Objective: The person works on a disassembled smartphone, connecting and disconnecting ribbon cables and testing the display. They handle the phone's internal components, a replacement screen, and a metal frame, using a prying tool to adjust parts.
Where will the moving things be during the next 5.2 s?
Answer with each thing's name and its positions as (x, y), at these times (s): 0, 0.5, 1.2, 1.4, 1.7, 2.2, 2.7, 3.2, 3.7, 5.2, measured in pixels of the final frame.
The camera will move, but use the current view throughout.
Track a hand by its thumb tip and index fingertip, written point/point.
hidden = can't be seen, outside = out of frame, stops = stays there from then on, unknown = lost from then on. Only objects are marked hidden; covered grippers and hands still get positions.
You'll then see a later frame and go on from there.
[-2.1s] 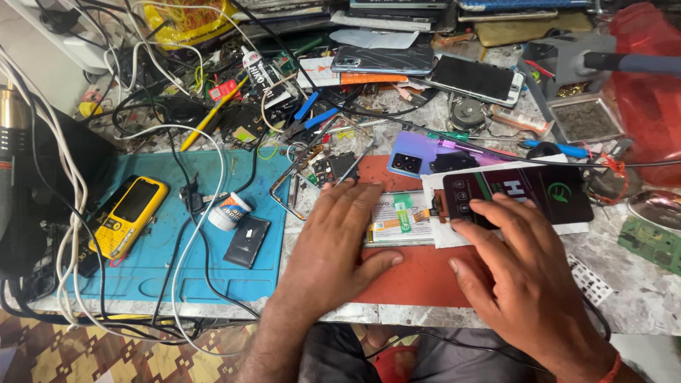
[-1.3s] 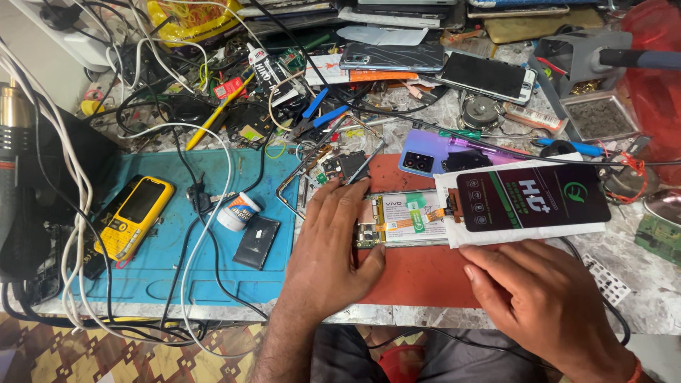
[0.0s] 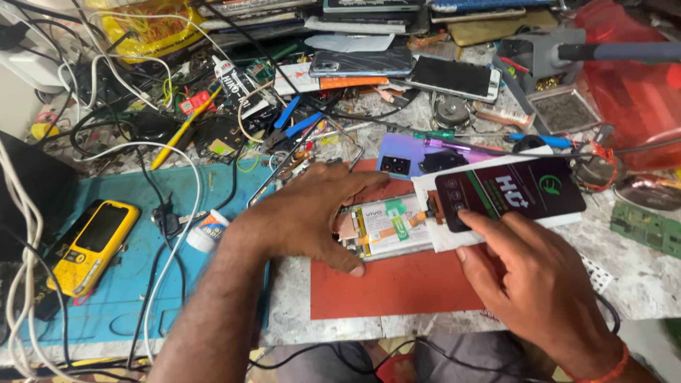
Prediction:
left hand: (353, 278)/(382, 176) (361, 262)/(372, 172) (369, 236)/(371, 187) (357, 193)/(375, 178) (354, 189)/(370, 177) (354, 205)/(370, 179) (356, 209)/(370, 179) (357, 206)/(372, 178) (366, 217)/(378, 198) (365, 218)/(378, 194)
right hand: (465, 254)/(467, 216) (460, 266)/(459, 252) (457, 263)/(460, 213) (449, 266)/(448, 216) (455, 260)/(461, 216) (453, 258)/(460, 213) (457, 264)/(462, 225) (461, 262)/(462, 222) (451, 263)/(457, 215) (461, 260)/(462, 223)

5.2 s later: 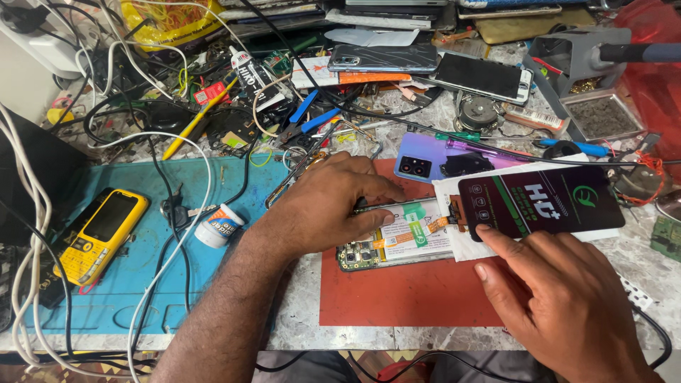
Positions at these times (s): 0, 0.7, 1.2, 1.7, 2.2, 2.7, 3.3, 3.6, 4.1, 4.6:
disassembled phone with exposed battery: (402, 233) (393, 237) (388, 240) (385, 241) (382, 241) (386, 240) (393, 236) (398, 235) (395, 236) (401, 237)
black replacement screen with white backing sheet: (539, 202) (533, 205) (516, 213) (509, 211) (506, 213) (515, 212) (522, 209) (525, 206) (525, 207) (534, 208)
left hand: (385, 222)/(401, 197) (378, 226)/(393, 201) (375, 227)/(387, 204) (370, 227)/(382, 206) (370, 233)/(380, 208) (371, 227)/(383, 204) (377, 225)/(390, 201) (381, 223)/(393, 199) (374, 211)/(391, 196) (377, 234)/(397, 205)
right hand: (488, 273)/(491, 232) (475, 272)/(482, 236) (465, 266)/(470, 233) (472, 269)/(472, 236) (471, 271)/(473, 240) (462, 270)/(470, 237) (472, 270)/(473, 234) (477, 271)/(478, 232) (476, 274)/(481, 229) (482, 285)/(485, 262)

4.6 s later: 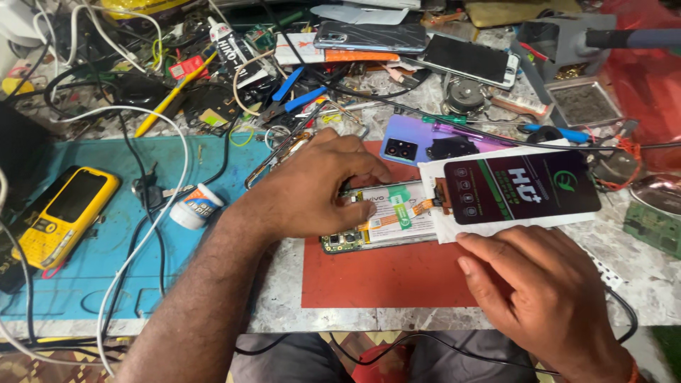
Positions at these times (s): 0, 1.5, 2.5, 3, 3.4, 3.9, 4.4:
disassembled phone with exposed battery: (386, 216) (390, 213) (374, 215) (359, 206) (359, 216) (359, 220) (373, 222)
black replacement screen with white backing sheet: (520, 187) (523, 184) (520, 194) (505, 194) (506, 194) (504, 186) (513, 185)
left hand: (362, 213)/(383, 184) (377, 219)/(383, 179) (353, 251)/(380, 178) (339, 241)/(376, 169) (344, 250)/(384, 169) (344, 263)/(345, 159) (356, 268)/(342, 173)
right hand: (466, 265)/(469, 241) (453, 258)/(472, 195) (616, 184)/(635, 161) (489, 246)/(509, 155) (528, 235)/(501, 155) (530, 224)/(498, 139) (530, 221)/(519, 127)

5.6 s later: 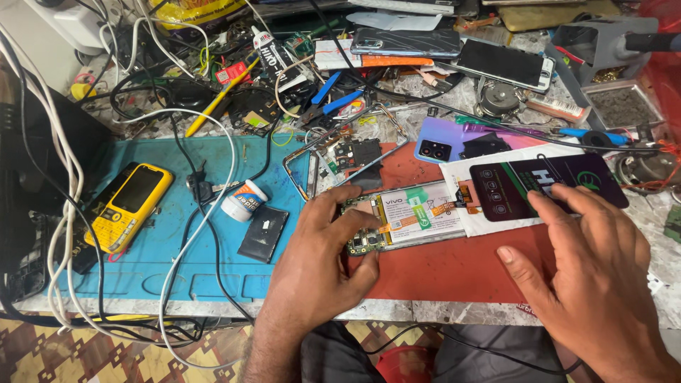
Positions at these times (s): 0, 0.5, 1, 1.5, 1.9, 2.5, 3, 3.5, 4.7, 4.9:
right hand: (506, 256)/(541, 199) (460, 259)/(450, 239) (419, 253)/(419, 241) (426, 264)/(425, 255) (426, 264)/(423, 254) (428, 266)/(422, 249) stops

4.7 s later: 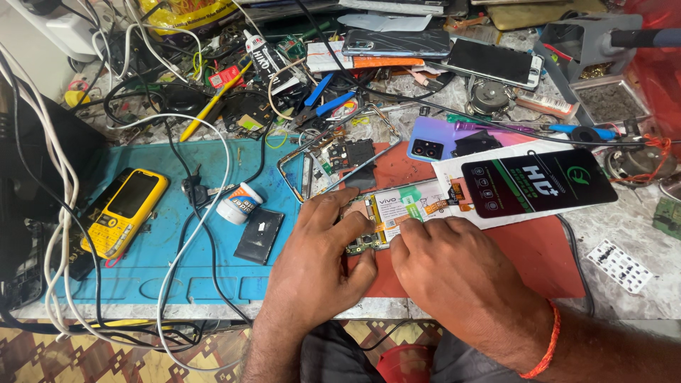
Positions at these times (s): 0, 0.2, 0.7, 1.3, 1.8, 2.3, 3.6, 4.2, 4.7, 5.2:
black replacement screen with white backing sheet: (538, 183) (538, 183) (538, 183) (538, 183) (538, 183) (538, 183) (538, 183) (538, 183) (537, 190) (544, 206)
left hand: (364, 255)/(366, 227) (365, 255)/(367, 228) (364, 255)/(368, 227) (364, 255)/(366, 227) (363, 255)/(367, 227) (362, 255)/(366, 227) (371, 257)/(369, 218) (367, 256)/(369, 217) (363, 254)/(366, 211) (363, 254)/(364, 211)
right hand: (420, 260)/(413, 244) (419, 261)/(412, 242) (419, 261)/(412, 243) (419, 261)/(414, 243) (420, 260)/(413, 242) (419, 259)/(412, 242) (594, 149)/(582, 126) (526, 193)/(525, 141) (524, 234)/(498, 152) (540, 248)/(509, 163)

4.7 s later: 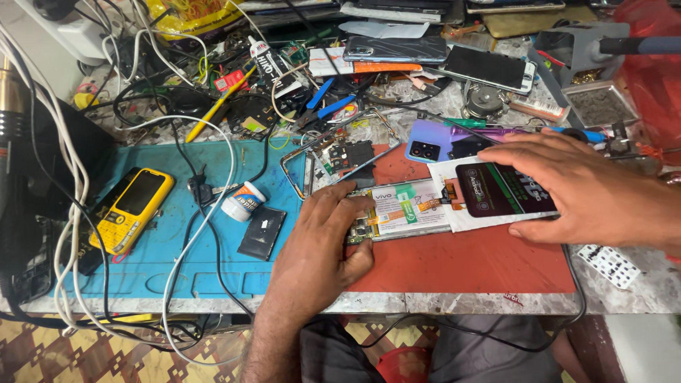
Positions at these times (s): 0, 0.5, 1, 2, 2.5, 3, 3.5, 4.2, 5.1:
disassembled phone with exposed battery: (402, 211) (402, 211) (408, 212) (413, 207) (408, 210) (409, 212) (418, 211) stops
black replacement screen with white backing sheet: (528, 187) (535, 202) (533, 191) stops
left hand: (363, 246)/(366, 204) (363, 246)/(364, 204) (366, 248)/(367, 204) (374, 241)/(373, 195) (370, 244)/(369, 197) (371, 247)/(371, 205) (378, 247)/(378, 199) stops
right hand: (516, 229)/(491, 152) (531, 242)/(502, 162) (534, 229)/(511, 149) (490, 260)/(495, 253) (488, 262)/(492, 253) (489, 263)/(493, 252) (497, 263)/(502, 249) (488, 270)/(498, 244) (489, 265)/(498, 255)

